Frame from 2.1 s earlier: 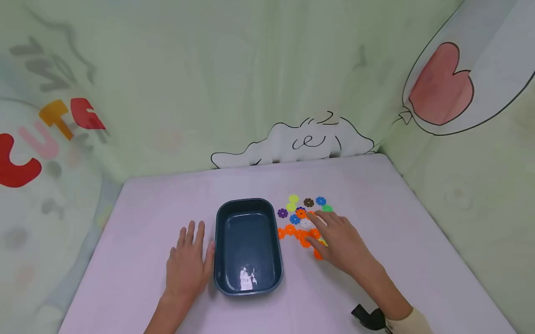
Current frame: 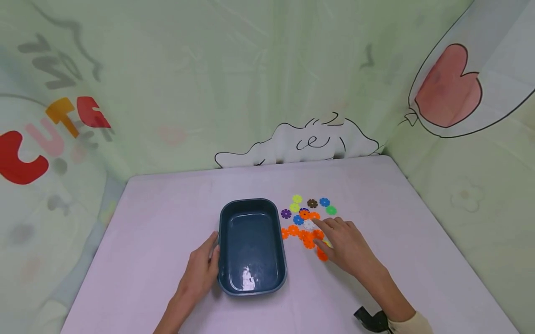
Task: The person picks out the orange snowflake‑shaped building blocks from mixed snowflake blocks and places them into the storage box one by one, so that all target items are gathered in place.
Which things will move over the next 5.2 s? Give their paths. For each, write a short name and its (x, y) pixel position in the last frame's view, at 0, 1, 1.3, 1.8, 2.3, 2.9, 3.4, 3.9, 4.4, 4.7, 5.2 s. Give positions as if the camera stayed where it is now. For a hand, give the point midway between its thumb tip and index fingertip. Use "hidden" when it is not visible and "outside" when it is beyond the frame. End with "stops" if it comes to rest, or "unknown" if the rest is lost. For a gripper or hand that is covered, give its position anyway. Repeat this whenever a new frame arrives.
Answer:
orange snowflake block: (309, 243) (309, 243) (309, 243) (309, 243) (309, 243) (309, 243) (309, 243) (309, 243) (307, 240) (294, 233) (264, 232)
right hand: (328, 233) (328, 234) (327, 234) (327, 234) (325, 242) (321, 244) (320, 244) (321, 244) (322, 242) (308, 235) (278, 232)

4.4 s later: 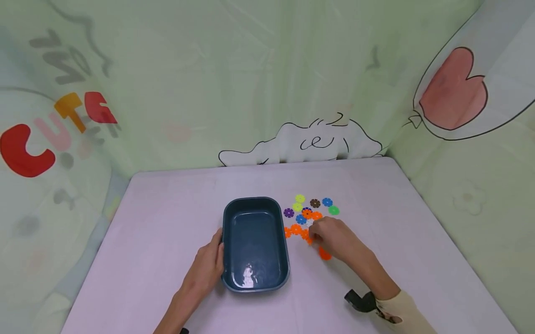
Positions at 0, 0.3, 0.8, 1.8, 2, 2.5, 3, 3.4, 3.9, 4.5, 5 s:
orange snowflake block: (310, 239) (297, 232) (268, 230) (235, 253) (236, 257) (234, 264) (240, 268) (239, 268) (239, 270) stops
right hand: (324, 242) (311, 234) (282, 230) (245, 251) (243, 254) (242, 260) (247, 265) (246, 264) (243, 265) (243, 264) (247, 242)

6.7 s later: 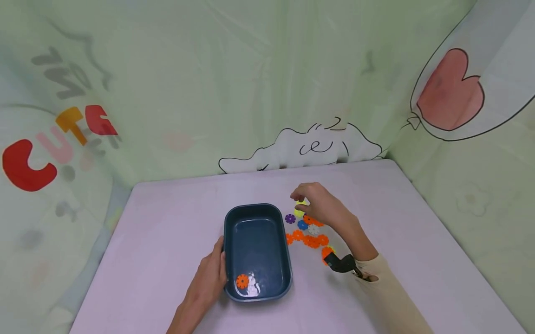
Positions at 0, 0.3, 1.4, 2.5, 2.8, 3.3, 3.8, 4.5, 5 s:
orange snowflake block: (308, 220) (308, 220) (308, 220) (308, 219) (308, 219) (309, 221) (306, 220) (293, 216) (286, 216)
right hand: (306, 205) (309, 209) (315, 217) (316, 219) (317, 220) (318, 223) (316, 221) (306, 216) (298, 217)

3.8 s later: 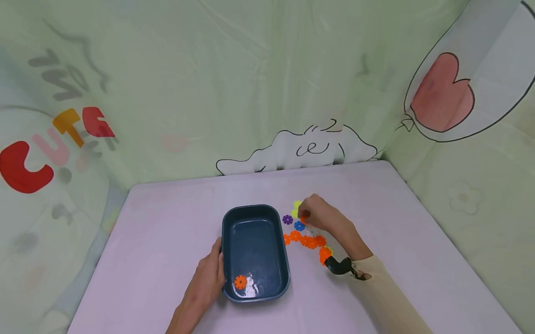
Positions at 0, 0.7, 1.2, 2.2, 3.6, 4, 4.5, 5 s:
orange snowflake block: (303, 220) (291, 216) (284, 216) (252, 224) (240, 250) (240, 255) (241, 258) (242, 263)
right hand: (313, 221) (303, 216) (295, 217) (264, 223) (249, 248) (248, 252) (249, 255) (249, 259)

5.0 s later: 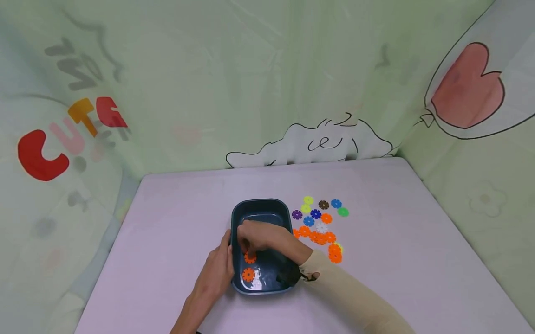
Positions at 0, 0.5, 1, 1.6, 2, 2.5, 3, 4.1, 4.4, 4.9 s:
right hand: (258, 254) (257, 255) (254, 247) (255, 217) (282, 199) (314, 192) (329, 197) (335, 213) (334, 215) (333, 217)

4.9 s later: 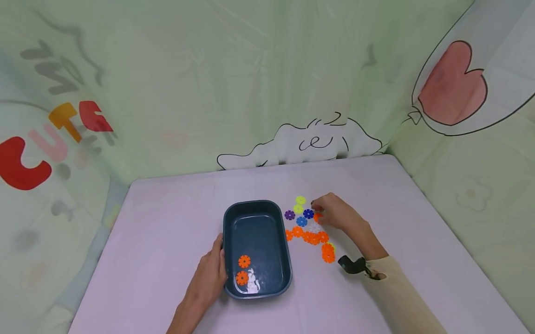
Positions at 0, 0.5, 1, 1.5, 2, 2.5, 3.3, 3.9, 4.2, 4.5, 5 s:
orange snowflake block: (318, 218) (318, 218) (317, 219) (318, 219) (318, 219) (320, 219) (320, 219) (322, 218) (318, 211) (315, 207) (311, 200)
right hand: (325, 216) (325, 218) (325, 218) (325, 218) (326, 218) (326, 218) (329, 222) (331, 218) (329, 212) (326, 206) (323, 201)

